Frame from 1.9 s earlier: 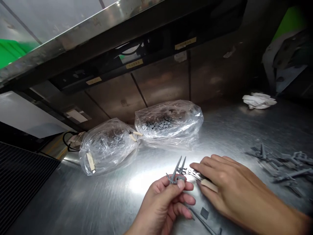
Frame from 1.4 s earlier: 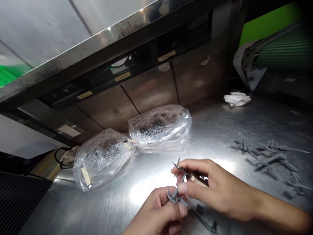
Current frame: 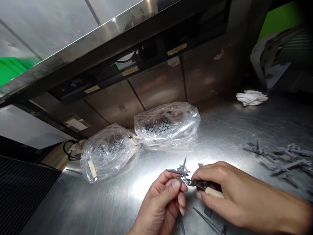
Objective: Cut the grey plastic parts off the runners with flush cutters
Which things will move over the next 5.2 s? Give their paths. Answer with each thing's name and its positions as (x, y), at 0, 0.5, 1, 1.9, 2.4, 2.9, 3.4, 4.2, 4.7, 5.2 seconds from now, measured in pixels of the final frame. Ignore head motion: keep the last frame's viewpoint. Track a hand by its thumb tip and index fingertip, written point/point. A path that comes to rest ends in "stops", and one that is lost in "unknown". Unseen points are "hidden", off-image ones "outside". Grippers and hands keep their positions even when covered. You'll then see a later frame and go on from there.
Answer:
flush cutters with cream handles: (202, 186) (203, 188) (203, 188) (211, 177) (308, 129) (258, 135) (221, 168) (221, 188) stops
grey plastic runner with spike: (180, 172) (186, 179) (188, 181) (193, 163) (196, 148) stops
grey plastic runner with square tabs: hidden hidden hidden hidden hidden hidden (206, 170) (202, 176) (205, 180) (205, 181)
left hand: (182, 181)/(179, 177) (184, 184)/(184, 180) (186, 186)/(184, 183) (187, 185)/(186, 177) unknown
right hand: (203, 193)/(197, 201) (205, 195)/(201, 203) (210, 193)/(199, 199) (215, 180)/(215, 188) (302, 138)/(309, 148) (247, 144)/(248, 137) (218, 174)/(218, 179) (222, 196)/(206, 188) (222, 196)/(206, 195) (224, 194)/(216, 204)

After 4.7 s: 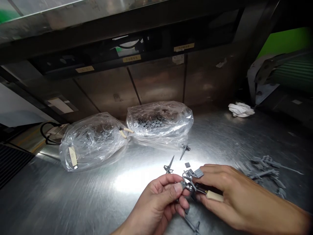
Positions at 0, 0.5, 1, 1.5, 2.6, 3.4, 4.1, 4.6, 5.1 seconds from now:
flush cutters with cream handles: (202, 191) (202, 191) (201, 181) (192, 162) (209, 183) (205, 183) (206, 183) (206, 178) (263, 142)
grey plastic runner with square tabs: (190, 180) (190, 181) (184, 167) (183, 162) (182, 163) (187, 171) (187, 173) (189, 168) (201, 146)
left hand: (186, 185)/(183, 182) (185, 186)/(183, 182) (179, 179)/(181, 182) (183, 180)/(189, 177) (184, 171)/(179, 166) (190, 173)/(186, 170) (190, 176)/(188, 174) (189, 173)/(187, 173) (190, 185)/(196, 178)
right hand: (202, 196)/(188, 194) (204, 194)/(196, 202) (203, 181)/(195, 184) (194, 165)/(186, 165) (206, 188)/(200, 192) (206, 188)/(196, 191) (204, 189)/(198, 194) (205, 181)/(206, 189) (254, 146)/(247, 147)

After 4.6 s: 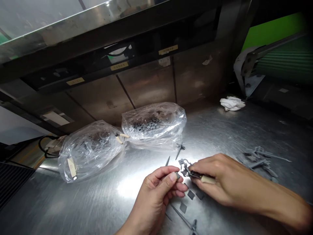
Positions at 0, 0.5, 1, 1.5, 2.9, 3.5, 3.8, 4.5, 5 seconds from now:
flush cutters with cream handles: (198, 176) (247, 135) outside (236, 194) (208, 196) (208, 199) (208, 199) (221, 207) (204, 207)
grey plastic runner with square tabs: (185, 167) (194, 144) stops
grey plastic runner with ribbed tabs: hidden hidden (262, 165) (211, 171) (191, 185) (191, 188) (191, 189) (202, 190) (191, 191)
left hand: (179, 173)/(179, 173) (183, 184)/(188, 177) (253, 173)/(269, 174) (210, 181)/(202, 175) (185, 187)/(188, 185) (187, 190)/(188, 187) (186, 189)/(188, 188) (186, 185)/(188, 183) (188, 193)/(200, 192)
right hand: (198, 179)/(198, 186) (239, 140)/(234, 141) outside/(303, 172) (232, 202)/(223, 201) (203, 200)/(209, 210) (204, 203)/(208, 214) (206, 203)/(207, 215) (217, 213)/(205, 193) (211, 209)/(200, 200)

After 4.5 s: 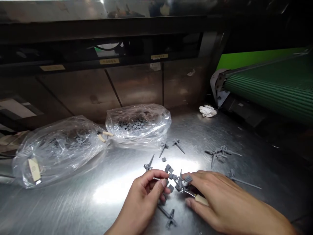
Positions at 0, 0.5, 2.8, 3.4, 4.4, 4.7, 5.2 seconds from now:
flush cutters with cream handles: (195, 196) (182, 197) (163, 182) (172, 182) stops
grey plastic runner with ribbed tabs: (181, 183) (172, 183) (148, 171) (158, 173) (159, 175) (159, 176) (166, 175)
small ribbed grey plastic part: hidden hidden hidden (151, 175) (152, 179) (152, 181) (151, 182)
left hand: (168, 178)/(169, 177) (169, 184)/(179, 183) (146, 173)/(147, 168) (152, 173)/(153, 171) (152, 176)/(158, 178) (153, 177)/(158, 181) (152, 179)/(156, 178)
right hand: (192, 201)/(183, 186) (187, 198)/(179, 192) (162, 188)/(157, 185) (165, 181)/(163, 186) (169, 178)/(161, 178) (170, 178)/(164, 181) (169, 180)/(164, 190)

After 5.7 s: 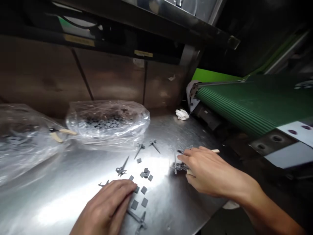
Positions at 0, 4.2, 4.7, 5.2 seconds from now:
flush cutters with cream handles: (188, 166) (128, 187) (148, 165) (131, 197)
grey plastic runner with ribbed tabs: (178, 166) (193, 151) stops
grey plastic runner with long spike: hidden (68, 229) (114, 178) (105, 190)
right hand: (191, 171)/(182, 166) (112, 193)/(105, 184) (138, 175)/(129, 155) (129, 205)/(115, 198)

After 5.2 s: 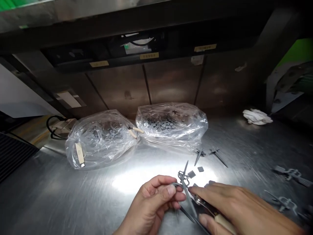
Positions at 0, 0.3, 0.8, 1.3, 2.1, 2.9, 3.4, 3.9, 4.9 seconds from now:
flush cutters with cream handles: (209, 209) (205, 211) (204, 210) (202, 210) (201, 212) (204, 198) (202, 165) (221, 176) (213, 200)
grey plastic runner with long spike: (186, 191) (188, 191) (190, 193) (189, 194) (190, 194) (195, 167) (194, 163) (202, 176) (194, 181)
left hand: (178, 186)/(176, 182) (183, 195)/(178, 186) (186, 195)/(182, 188) (185, 195)/(179, 189) (185, 195)/(181, 190) (176, 181)/(178, 180) (207, 212)/(209, 200) (209, 189)/(200, 182) (194, 184)/(192, 191)
right hand: (207, 217)/(191, 202) (201, 214)/(190, 209) (203, 209)/(190, 205) (200, 210)/(190, 213) (198, 208)/(193, 218) (203, 197)/(194, 196) (201, 168)/(197, 165) (206, 182)/(207, 184) (209, 205)/(203, 215)

